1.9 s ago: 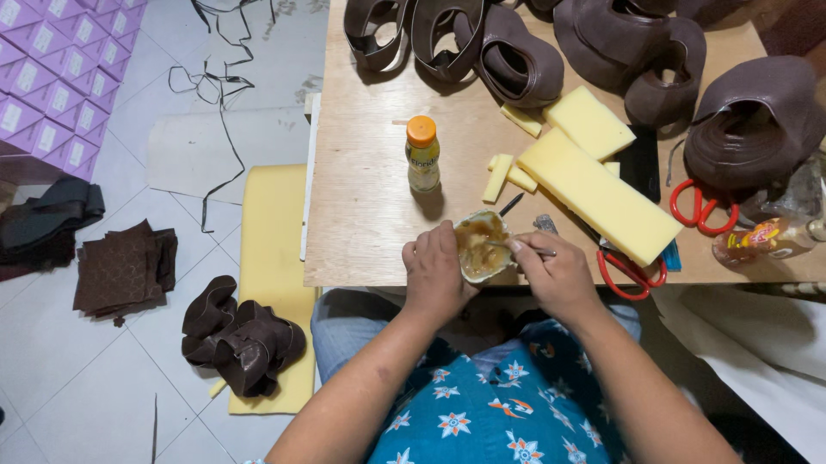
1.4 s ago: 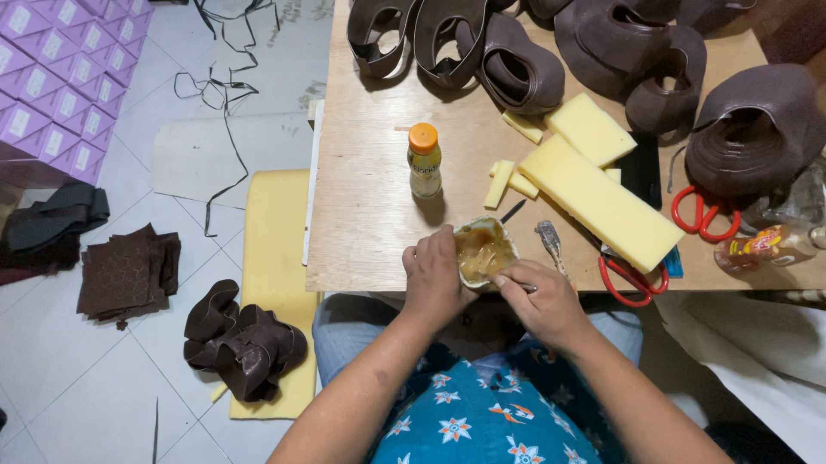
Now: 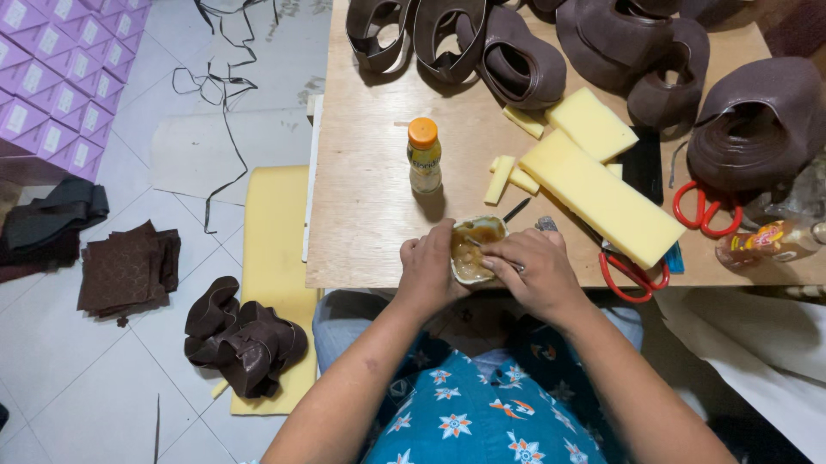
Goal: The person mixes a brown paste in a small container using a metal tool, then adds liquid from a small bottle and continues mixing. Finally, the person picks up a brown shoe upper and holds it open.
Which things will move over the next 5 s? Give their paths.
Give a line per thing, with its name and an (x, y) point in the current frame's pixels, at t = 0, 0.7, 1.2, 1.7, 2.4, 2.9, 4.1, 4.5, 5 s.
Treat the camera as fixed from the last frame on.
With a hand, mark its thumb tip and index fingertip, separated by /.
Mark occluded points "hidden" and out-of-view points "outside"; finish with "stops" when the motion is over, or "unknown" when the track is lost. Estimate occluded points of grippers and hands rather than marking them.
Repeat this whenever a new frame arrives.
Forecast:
thin metal stirring tool: (496, 255) (518, 264) (532, 255) (529, 252) (512, 267) (510, 283) (518, 258) (510, 267) (521, 257)
right hand: (486, 268)/(486, 258) (519, 266)/(516, 261) (534, 251)/(528, 254) (529, 251)/(521, 254) (511, 264)/(504, 263) (505, 279)/(501, 276) (517, 256)/(512, 262) (512, 263)/(510, 267) (519, 259)/(515, 260)

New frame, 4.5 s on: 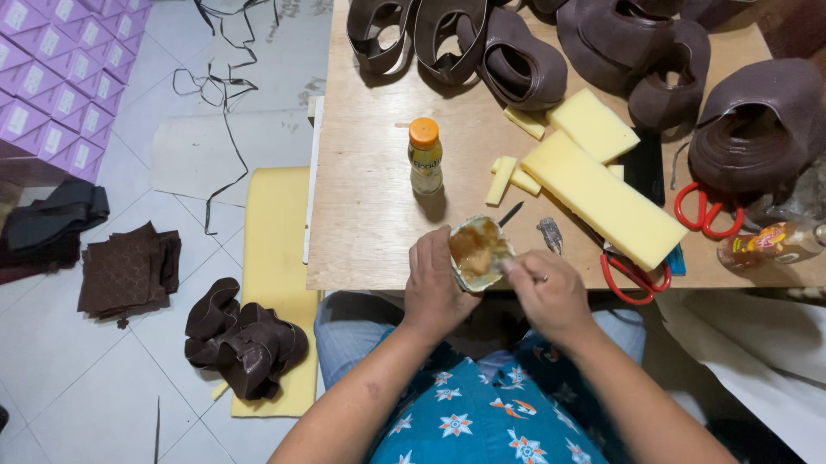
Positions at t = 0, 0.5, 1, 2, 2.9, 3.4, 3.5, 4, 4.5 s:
thin metal stirring tool: (511, 268) (522, 258) (519, 270) (508, 273) (518, 285) (508, 285) (520, 260) (511, 265) (518, 275)
right hand: (513, 264)/(511, 268) (520, 261)/(516, 262) (516, 269)/(509, 270) (514, 274)/(505, 269) (516, 281)/(507, 281) (508, 283)/(496, 279) (522, 267)/(512, 261) (514, 272)/(502, 267) (515, 277)/(502, 276)

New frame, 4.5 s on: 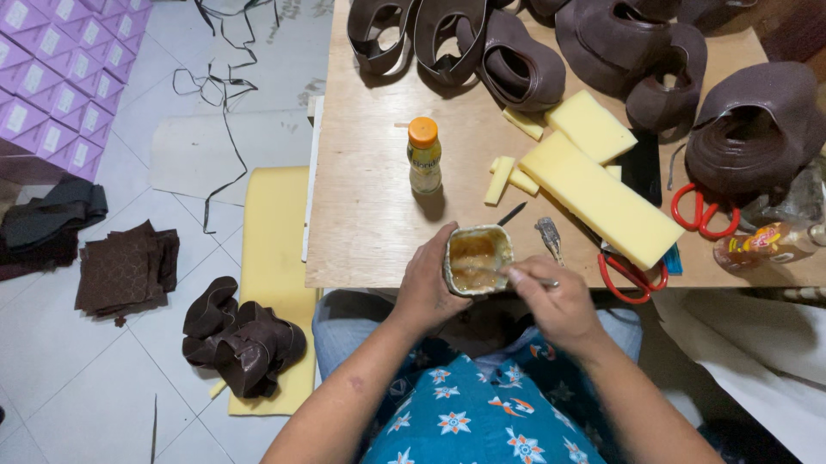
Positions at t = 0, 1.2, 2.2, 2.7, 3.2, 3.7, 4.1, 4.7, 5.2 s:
thin metal stirring tool: (516, 275) (514, 279) (520, 277) (527, 261) (523, 267) (521, 275) (510, 287) stops
right hand: (513, 276)/(500, 275) (522, 276)/(518, 279) (530, 275)/(519, 277) (540, 264)/(522, 267) (540, 269)/(521, 271) (525, 276)/(512, 277) (514, 282)/(512, 287) (529, 269)/(513, 279) (526, 267)/(510, 280)

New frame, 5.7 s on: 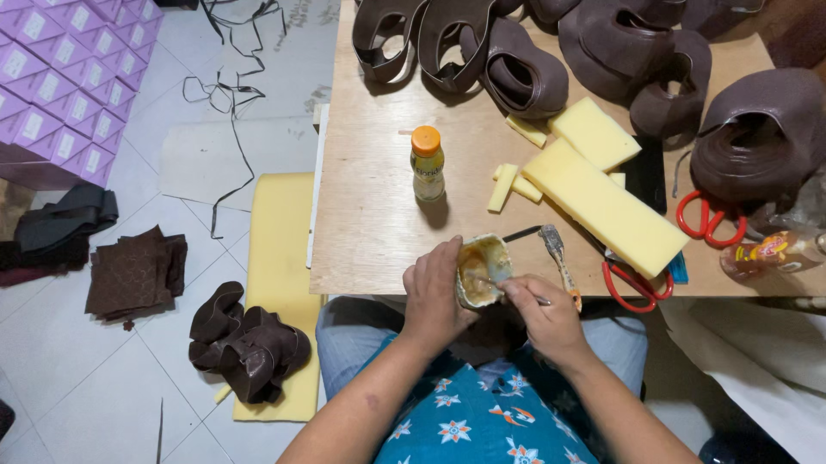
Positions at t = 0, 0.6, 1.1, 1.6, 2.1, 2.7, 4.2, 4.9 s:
thin metal stirring tool: (511, 290) (527, 291) (523, 296) (518, 297) (514, 267) (507, 288) (490, 303) (515, 281)
left hand: (477, 305)/(456, 237) (473, 311)/(466, 239) (474, 316)/(464, 240) (476, 308)/(454, 236) (451, 296)/(450, 218) (479, 298)/(431, 239) (460, 259)/(452, 245) (443, 248)/(455, 256)
right hand: (516, 287)/(505, 286) (528, 273)/(513, 289) (527, 279)/(515, 294) (520, 285)/(510, 296) (519, 271)/(510, 267) (511, 291)/(497, 283) (483, 310)/(478, 290) (516, 283)/(507, 279)

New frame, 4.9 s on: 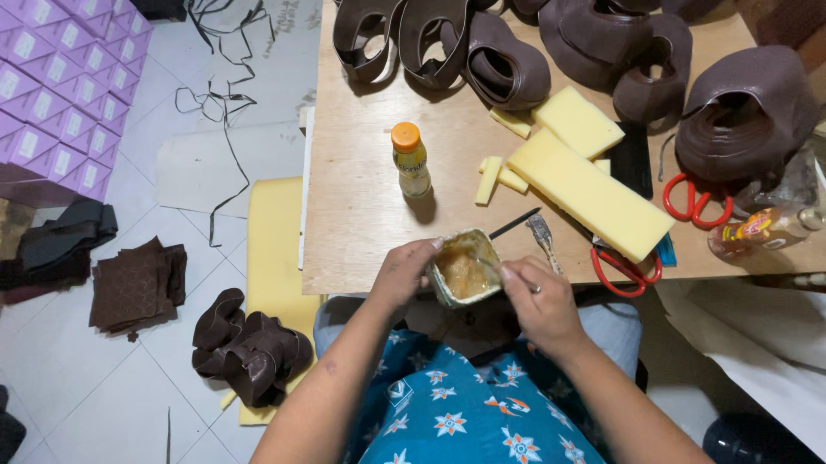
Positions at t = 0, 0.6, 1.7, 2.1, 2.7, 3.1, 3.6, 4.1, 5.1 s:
small square container of brown paste: (466, 267) (458, 252) (454, 236) (461, 240) (461, 244) (459, 242) (462, 247) (465, 255) (470, 252)
thin metal stirring tool: (505, 272) (492, 281) (492, 261) (514, 240) (492, 260) (516, 251) (511, 262) (489, 283) (507, 257)
left hand: (434, 244)/(447, 251) (432, 240)/(436, 233) (425, 237)/(425, 227) (431, 239)/(432, 229) (433, 249)/(430, 233) (437, 253)/(430, 234) (440, 254)/(433, 234) (431, 250)/(438, 240) (443, 255)/(441, 238)
right hand: (506, 275)/(498, 270) (493, 278)/(488, 278) (494, 250)/(484, 259) (521, 236)/(504, 242) (497, 264)/(494, 258) (516, 251)/(499, 251) (512, 255)/(496, 263) (487, 279)/(482, 277) (513, 261)/(504, 265)

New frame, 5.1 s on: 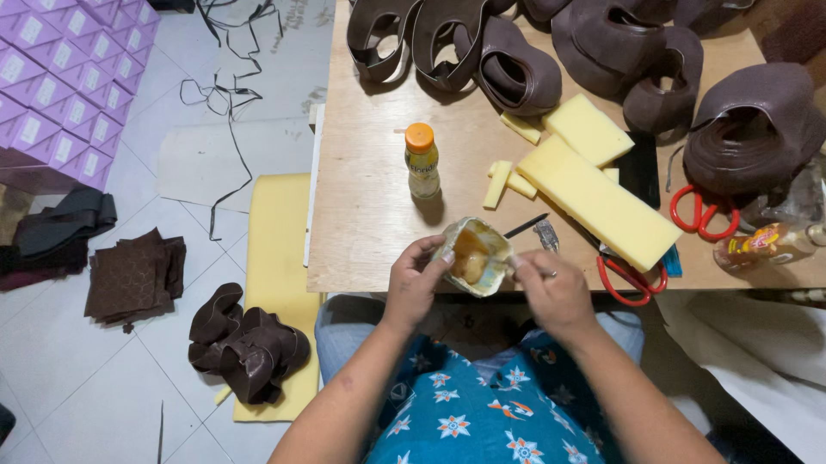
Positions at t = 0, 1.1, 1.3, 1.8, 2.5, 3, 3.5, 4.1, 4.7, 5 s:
thin metal stirring tool: (512, 262) (525, 262) (522, 261) (512, 285) (519, 262) (521, 259) (512, 257) (504, 243) hidden hidden
small bottle with orange cap: (422, 161) (422, 161) (422, 161) (422, 161) (422, 161) (422, 161) (422, 161) (421, 160) (439, 224) (442, 229)
left hand: (449, 257)/(446, 240) (445, 255)/(449, 242) (445, 256)/(450, 243) (444, 255)/(448, 243) (447, 256)/(447, 240) (440, 246)/(444, 238) (439, 246)/(441, 241) (454, 171)/(405, 135) (458, 242)/(453, 202) (460, 251)/(463, 211)
right hand: (519, 266)/(509, 270) (533, 256)/(515, 264) (534, 258)/(513, 264) (515, 279)/(504, 283) (525, 260)/(514, 268) (540, 255)/(520, 260) (519, 256)/(504, 252) (506, 265)/(513, 241) (471, 242)/(483, 209) (472, 242)/(480, 217)

